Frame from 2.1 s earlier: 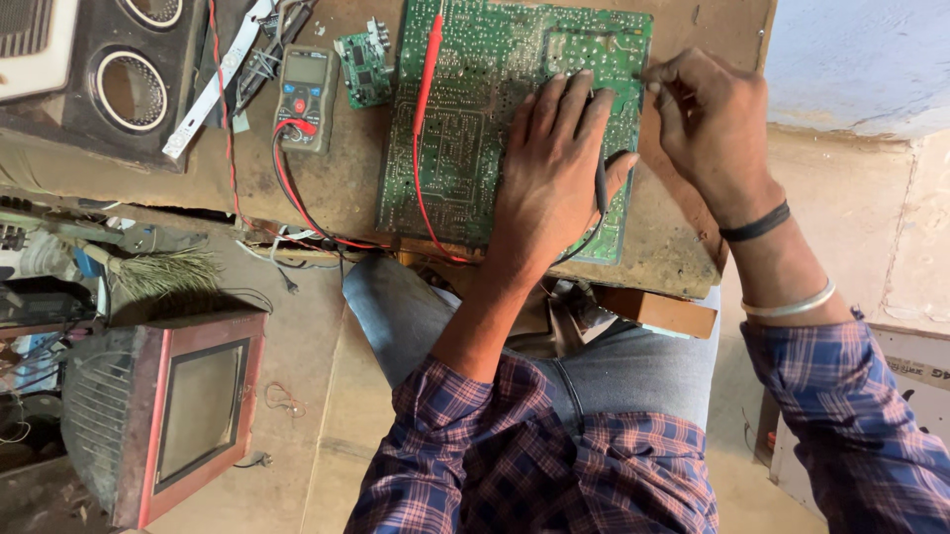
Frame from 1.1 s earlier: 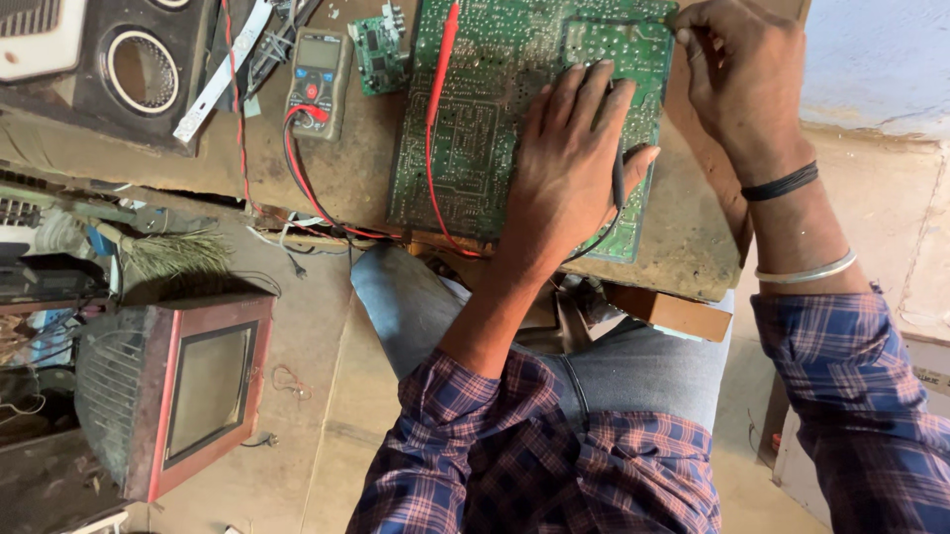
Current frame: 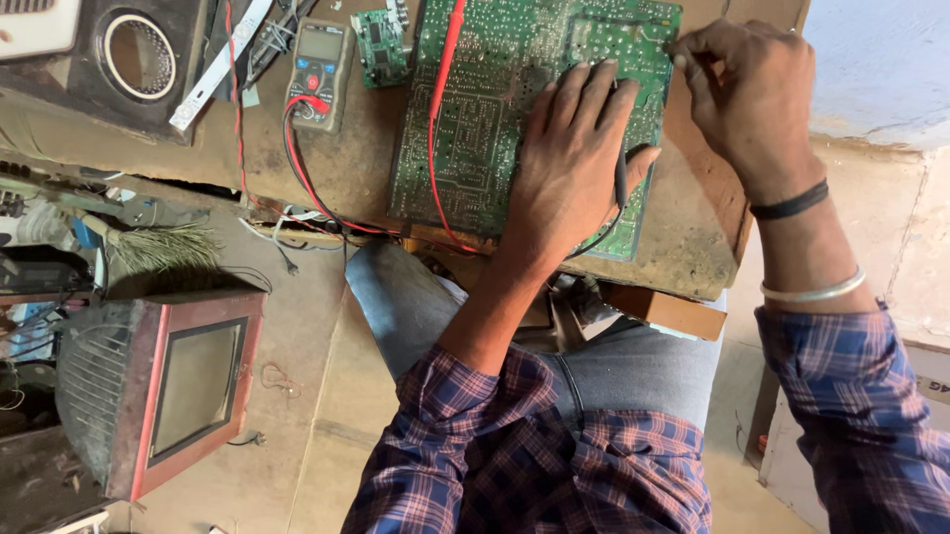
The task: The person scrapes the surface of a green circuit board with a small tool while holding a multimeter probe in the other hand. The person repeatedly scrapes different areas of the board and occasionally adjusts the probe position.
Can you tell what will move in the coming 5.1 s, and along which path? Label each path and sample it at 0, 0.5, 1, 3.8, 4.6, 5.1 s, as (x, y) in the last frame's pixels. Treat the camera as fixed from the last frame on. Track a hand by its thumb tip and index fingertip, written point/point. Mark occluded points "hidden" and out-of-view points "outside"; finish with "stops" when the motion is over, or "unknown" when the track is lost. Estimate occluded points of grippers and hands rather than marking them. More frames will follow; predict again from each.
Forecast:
small metal scraping tool: (667, 49) (669, 32) (657, 70) hidden hidden (666, 68)

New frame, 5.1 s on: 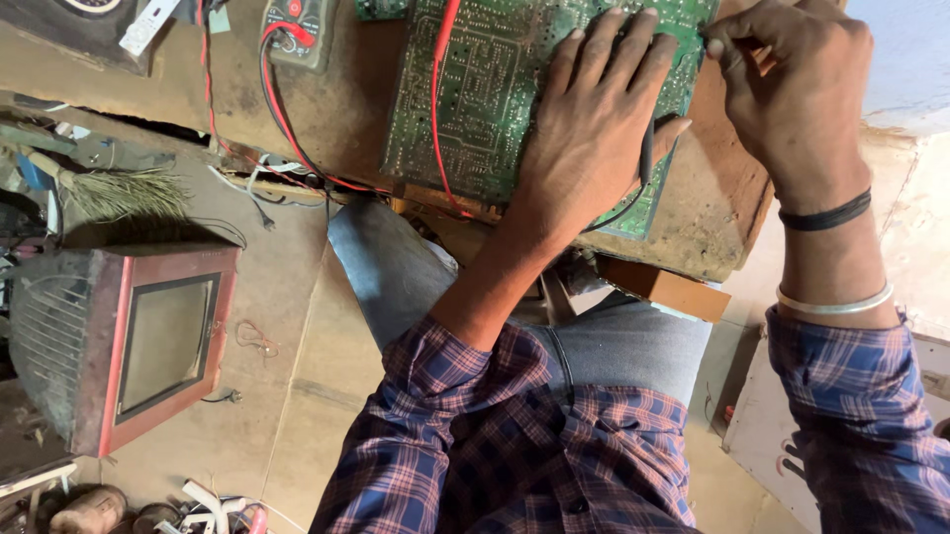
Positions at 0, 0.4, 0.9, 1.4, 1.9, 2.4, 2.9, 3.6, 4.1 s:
small metal scraping tool: (702, 33) (702, 28) (702, 21) outside (704, 13) outside outside (693, 4) (696, 6)

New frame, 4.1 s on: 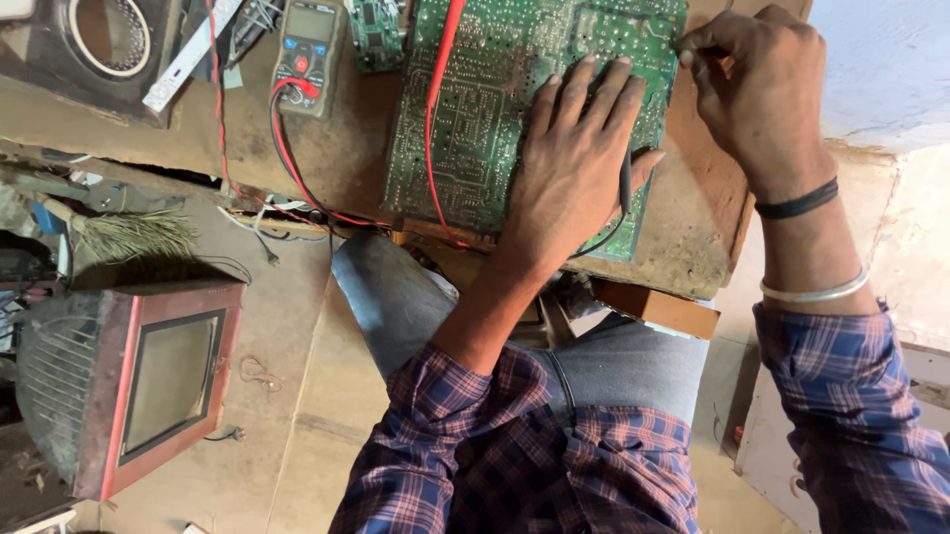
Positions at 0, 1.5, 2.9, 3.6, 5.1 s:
small metal scraping tool: (677, 47) (676, 23) (670, 43) (671, 40) (675, 46)
right hand: (704, 53)/(697, 56) (706, 32)/(700, 35) (688, 49)/(694, 51) (697, 45)/(688, 47) (696, 53)/(694, 56)

